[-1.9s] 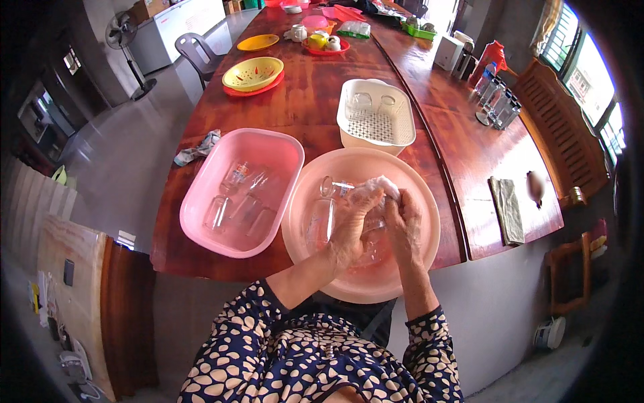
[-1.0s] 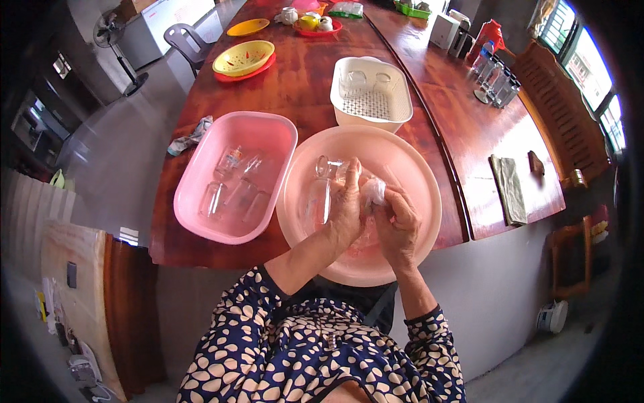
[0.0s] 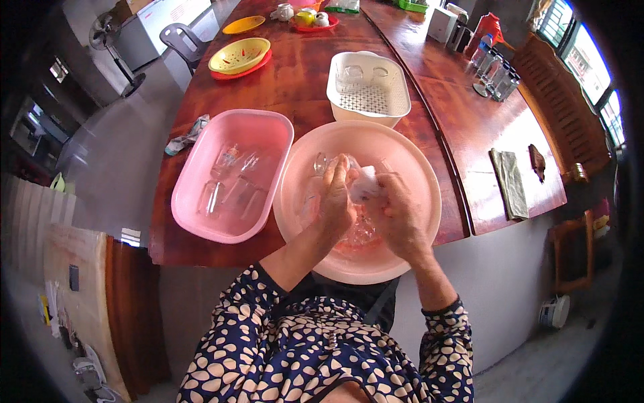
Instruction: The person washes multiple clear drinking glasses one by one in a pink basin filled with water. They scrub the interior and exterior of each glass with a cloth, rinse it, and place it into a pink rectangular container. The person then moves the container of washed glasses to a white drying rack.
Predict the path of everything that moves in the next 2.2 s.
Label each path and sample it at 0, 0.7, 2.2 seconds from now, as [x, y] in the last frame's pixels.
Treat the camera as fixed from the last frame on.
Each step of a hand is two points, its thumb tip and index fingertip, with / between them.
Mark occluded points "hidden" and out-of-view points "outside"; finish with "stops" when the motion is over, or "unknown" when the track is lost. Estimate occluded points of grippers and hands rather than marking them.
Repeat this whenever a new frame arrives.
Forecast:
white wash cloth: [365, 185] [367, 180] [365, 212]
small clear drinking glass: [349, 173] [351, 175] [364, 156]
left hand: [336, 159]/[348, 159] [352, 155]/[365, 159] [380, 164]/[357, 148]
right hand: [367, 202]/[371, 183] [372, 196]/[371, 183] [378, 223]/[373, 212]

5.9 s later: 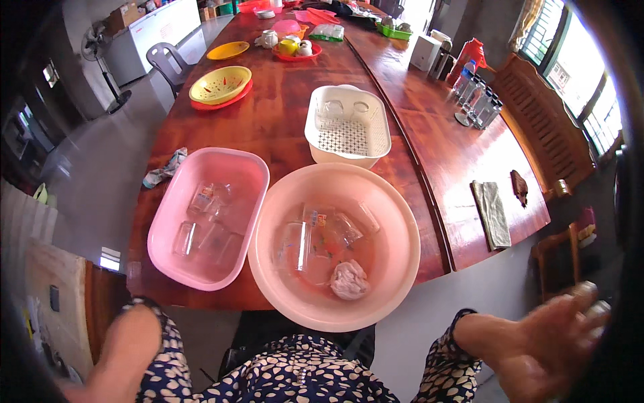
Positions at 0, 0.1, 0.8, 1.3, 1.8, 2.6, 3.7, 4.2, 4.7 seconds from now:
white wash cloth: [349, 280] [349, 280] [353, 262] [377, 247] [341, 227] [350, 224] [347, 273] [344, 222] [351, 231]
small clear drinking glass: [344, 229] [344, 229] [341, 232] [346, 232] [341, 221] [338, 235] [316, 235] [332, 241] [330, 239]
right hand: [524, 356]/[529, 345] [444, 300]/[447, 294] [351, 268]/[345, 263] [382, 253]/[382, 239] [343, 247]/[341, 226] [353, 232]/[353, 211] [350, 273]/[344, 265] [341, 234]/[347, 212] [350, 238]/[355, 218]

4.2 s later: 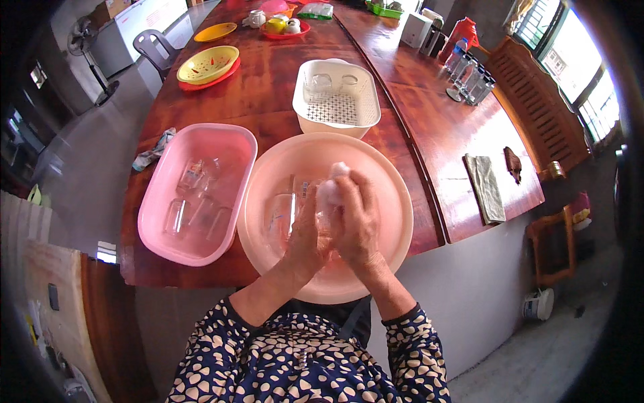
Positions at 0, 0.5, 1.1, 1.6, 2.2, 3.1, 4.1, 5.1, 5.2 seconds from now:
white wash cloth: [333, 186] [340, 196] [344, 242] [331, 194] [329, 198] [320, 205] [335, 214] [322, 225] [325, 224]
small clear drinking glass: [322, 210] [320, 208] [314, 199] [324, 210] [319, 204] [313, 200] [303, 200] stops
left hand: [313, 195]/[335, 186] [303, 193]/[333, 195] [296, 183]/[304, 189] [319, 196]/[319, 197] [304, 185]/[327, 184] [304, 177]/[316, 182] [290, 180]/[297, 181] [289, 179]/[305, 178] [288, 181]/[302, 179]
right hand: [332, 202]/[337, 178] [341, 207]/[346, 186] [351, 249]/[343, 236] [336, 199]/[330, 183] [338, 201]/[338, 184] [321, 224]/[308, 199] [342, 229]/[335, 209] [332, 235]/[323, 222] [335, 235]/[327, 223]

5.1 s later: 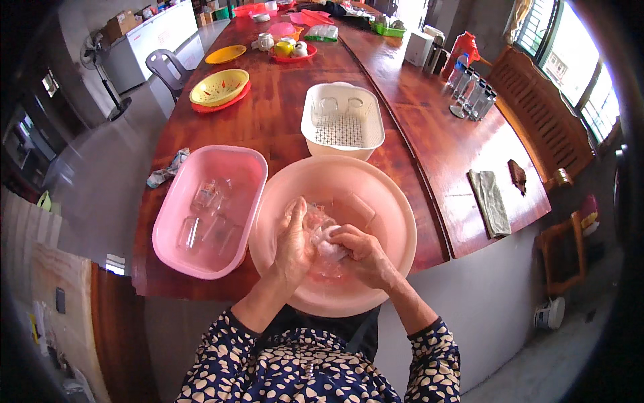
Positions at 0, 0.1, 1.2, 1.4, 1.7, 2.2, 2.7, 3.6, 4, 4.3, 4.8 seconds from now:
white wash cloth: [328, 243] [332, 242] [328, 191] [339, 203] [317, 220] [349, 198] [339, 219] [348, 259] [322, 221] [328, 212] [335, 222]
small clear drinking glass: [314, 222] [313, 221] [326, 219] [321, 216] [325, 224] [330, 218] [318, 210] [312, 216] [321, 221] [323, 218] [321, 211]
left hand: [297, 200]/[312, 198] [296, 201]/[310, 199] [317, 203]/[333, 196] [346, 225]/[343, 207] [351, 242]/[338, 211] [357, 236]/[336, 202] [310, 201]/[326, 196] [289, 193]/[312, 200] [306, 199]/[325, 194] [306, 193]/[329, 197] [295, 191]/[330, 196]
right hand: [338, 252]/[329, 240] [342, 253]/[334, 241] [335, 193]/[329, 181] [348, 207]/[340, 194] [334, 231]/[322, 212] [362, 191]/[347, 186] [344, 234]/[344, 215] [356, 265]/[341, 248] [330, 231]/[326, 201] [344, 217]/[341, 198] [335, 250]/[328, 236]

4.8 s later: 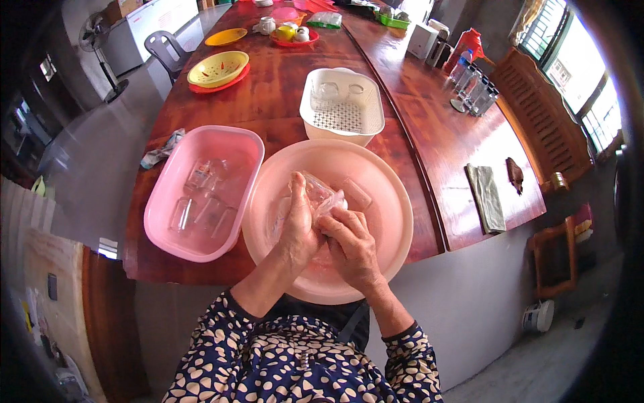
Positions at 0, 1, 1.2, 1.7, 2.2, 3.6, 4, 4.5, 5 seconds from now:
white wash cloth: [331, 207] [331, 217] [325, 215] [324, 230] [334, 241] [342, 251] [349, 246] [348, 249] [334, 245]
small clear drinking glass: [317, 194] [319, 196] [317, 195] [303, 190] [301, 197] [194, 187] [201, 182] [200, 183] [201, 191]
left hand: [292, 173]/[327, 180] [301, 179]/[326, 183] [297, 178]/[327, 183] [290, 173]/[307, 178] [293, 182]/[306, 185] [210, 190]/[190, 177] [222, 192]/[202, 173] [219, 200]/[201, 174] [297, 226]/[292, 196]
right hand: [330, 236]/[323, 220] [333, 236]/[330, 219] [327, 242]/[326, 221] [331, 245]/[325, 221] [343, 248]/[332, 231] [352, 248]/[343, 239] [357, 246]/[347, 236] [356, 248]/[347, 235] [340, 248]/[339, 245]

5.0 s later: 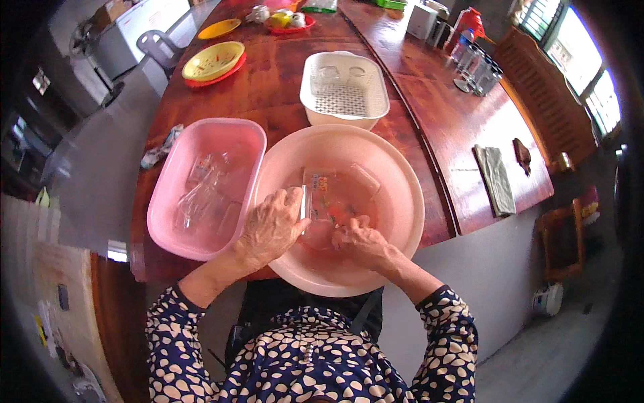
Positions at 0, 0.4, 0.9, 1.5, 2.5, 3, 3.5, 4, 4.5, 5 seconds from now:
white wash cloth: [342, 238] [341, 233] [334, 217] [347, 173] [344, 199] [347, 236] [325, 170] [333, 189] [346, 228] [356, 232]
tall clear drinking glass: [296, 207] [296, 206] [296, 200] [325, 192] [319, 189] [308, 193] [318, 194] [320, 192] [320, 187] [317, 192]
left hand: [303, 221]/[297, 190] [316, 225]/[298, 175] [308, 207]/[282, 178] [313, 178]/[330, 180] [314, 181]/[319, 173] [289, 172]/[308, 178] [311, 183]/[327, 175] [321, 183]/[329, 177] [312, 171]/[317, 169] [308, 171]/[308, 172]
right hand: [348, 240]/[347, 237] [339, 247]/[329, 245] [346, 233]/[336, 212] [346, 192]/[347, 175] [349, 211]/[345, 197] [353, 239]/[346, 227] [326, 187]/[328, 160] [343, 203]/[338, 185] [340, 227]/[335, 221] [365, 240]/[355, 222]

